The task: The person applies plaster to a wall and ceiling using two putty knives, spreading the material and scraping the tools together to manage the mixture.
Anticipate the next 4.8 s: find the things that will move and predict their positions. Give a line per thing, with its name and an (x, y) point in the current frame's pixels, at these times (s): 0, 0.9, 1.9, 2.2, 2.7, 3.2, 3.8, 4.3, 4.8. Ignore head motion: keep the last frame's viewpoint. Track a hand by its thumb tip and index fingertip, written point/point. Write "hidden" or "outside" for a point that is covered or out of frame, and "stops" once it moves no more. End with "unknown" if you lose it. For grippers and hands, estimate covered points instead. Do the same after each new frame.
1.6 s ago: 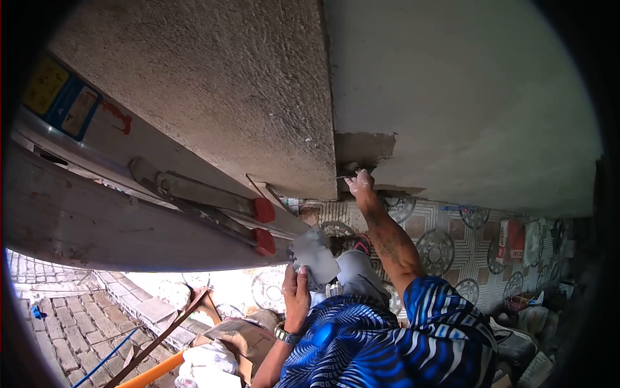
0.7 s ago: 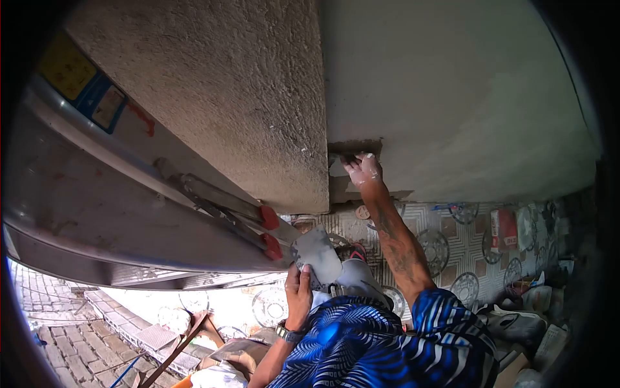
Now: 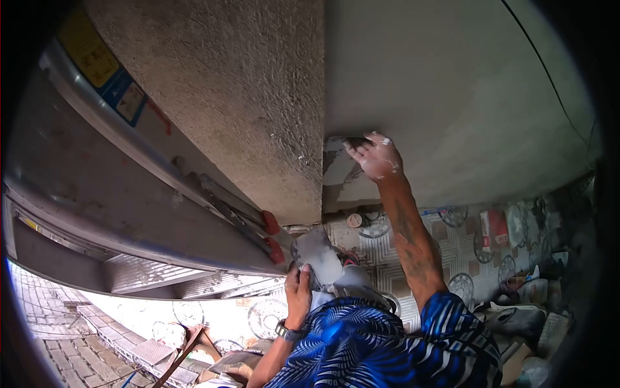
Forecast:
larger metal putty knife blade: (318, 256) (359, 209) (349, 223) (356, 215) (337, 293) (353, 348) (365, 338) (370, 318) (375, 315)
smaller dark-stained putty knife blade: (356, 144) (355, 258) (377, 262) (391, 244) (386, 244) (399, 294) (403, 340) (408, 266) (406, 308)
left hand: (305, 268)/(310, 263) (340, 235)/(351, 230) (337, 234)/(340, 230) (347, 232)/(347, 224) (321, 308)/(316, 293) (345, 361)/(333, 351) (357, 351)/(352, 342) (360, 332)/(353, 319) (367, 324)/(366, 314)
right hand: (366, 134)/(362, 131) (368, 274)/(348, 251) (388, 266)/(374, 256) (403, 248)/(387, 237) (394, 244)/(384, 232) (406, 296)/(398, 289) (418, 327)/(405, 349) (424, 258)/(407, 270) (423, 300)/(408, 315)

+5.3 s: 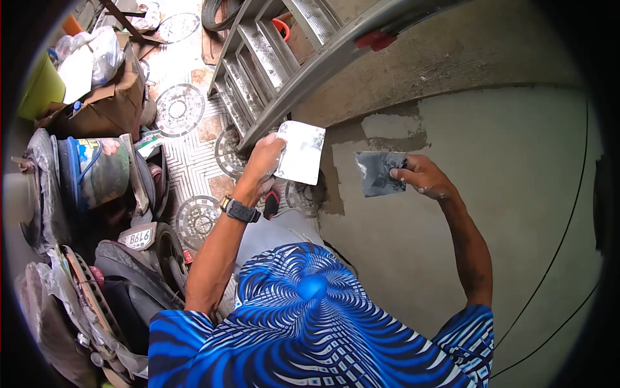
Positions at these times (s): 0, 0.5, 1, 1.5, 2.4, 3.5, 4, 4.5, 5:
larger metal putty knife blade: (299, 152) (310, 183) (299, 195) (294, 206) (297, 205) (295, 201) (297, 197) (302, 199) (306, 198)
smaller dark-stained putty knife blade: (382, 174) (411, 137) (379, 126) (371, 125) (365, 132) (390, 122) (397, 142) (407, 117) (418, 146)
left hand: (285, 142)/(293, 142) (296, 174)/(302, 173) (287, 191)/(291, 185) (281, 202)/(285, 195) (284, 201)/(289, 196) (282, 196)/(287, 189) (284, 192)/(289, 185) (289, 194)/(295, 188) (292, 192)/(298, 186)
right hand: (395, 174)/(391, 174) (399, 150)/(397, 138) (373, 139)/(372, 128) (363, 136)/(362, 126) (358, 141)/(358, 132) (383, 134)/(377, 120) (387, 158)/(388, 150) (396, 131)/(391, 116) (402, 162)/(403, 150)

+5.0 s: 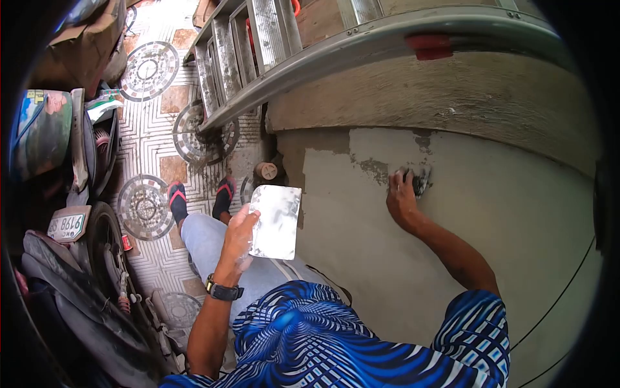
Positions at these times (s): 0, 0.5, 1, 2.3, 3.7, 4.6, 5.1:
larger metal putty knife blade: (274, 222) (276, 222) (281, 219) (270, 221) (339, 167) (446, 141) (471, 174)
smaller dark-stained putty knife blade: (416, 180) (433, 150) (428, 188) (379, 162) (435, 192) (423, 231) (423, 227)
left hand: (258, 212)/(266, 203) (262, 212)/(270, 204) (265, 207)/(275, 200) (253, 211)/(260, 203) (320, 150)/(332, 151) (456, 120)/(443, 100) (466, 199)/(463, 171)
right hand: (393, 193)/(396, 180) (415, 159)/(415, 142) (413, 200)/(416, 186) (363, 174)/(363, 166) (433, 219)/(428, 193) (427, 242)/(420, 232) (426, 237)/(428, 217)

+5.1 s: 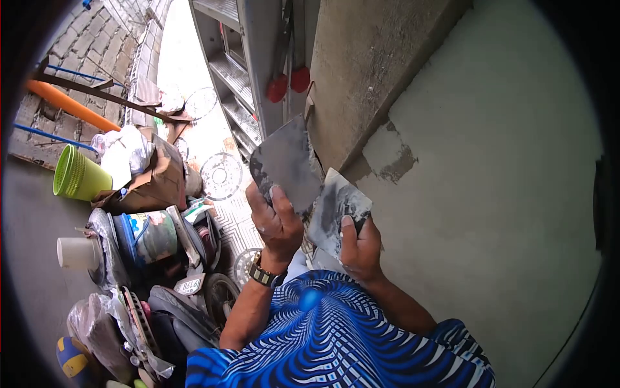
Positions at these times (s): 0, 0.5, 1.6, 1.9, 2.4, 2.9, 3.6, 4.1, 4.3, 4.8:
larger metal putty knife blade: (287, 168) (318, 207) (297, 291) (302, 286) (300, 281) stops
smaller dark-stained putty knife blade: (338, 213) (341, 229) (393, 132) (393, 135) (400, 121) (407, 129) (399, 130) (392, 133) (402, 151) (411, 137)
left hand: (277, 190)/(270, 175) (313, 228)/(308, 209) (290, 293)/(288, 284) (295, 289)/(295, 283) (293, 284)/(294, 278) stops
right hand: (344, 221)/(348, 203) (347, 226)/(344, 217) (389, 154)/(383, 137) (394, 153)/(385, 138) (401, 142)/(391, 129) (407, 154)/(406, 144) (397, 152)/(393, 142) (392, 152)/(390, 141) (400, 175)/(399, 164) (409, 161)/(406, 150)

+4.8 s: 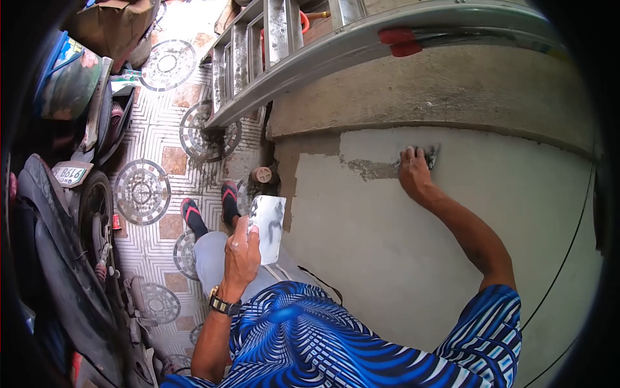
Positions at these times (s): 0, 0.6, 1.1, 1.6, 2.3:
larger metal putty knife blade: (265, 229) (264, 229) (260, 227) (256, 227) (244, 223)
smaller dark-stained putty knife blade: (422, 157) (429, 168) (418, 160) (403, 147) (388, 206)
left hand: (254, 228)/(255, 221) (252, 228)/(252, 220) (248, 226)/(248, 221) (242, 227)/(243, 220) (226, 221)/(229, 214)
right hand: (408, 171)/(409, 162) (418, 184)/(421, 175) (406, 174)/(406, 161) (394, 155)/(396, 141) (372, 215)/(374, 209)

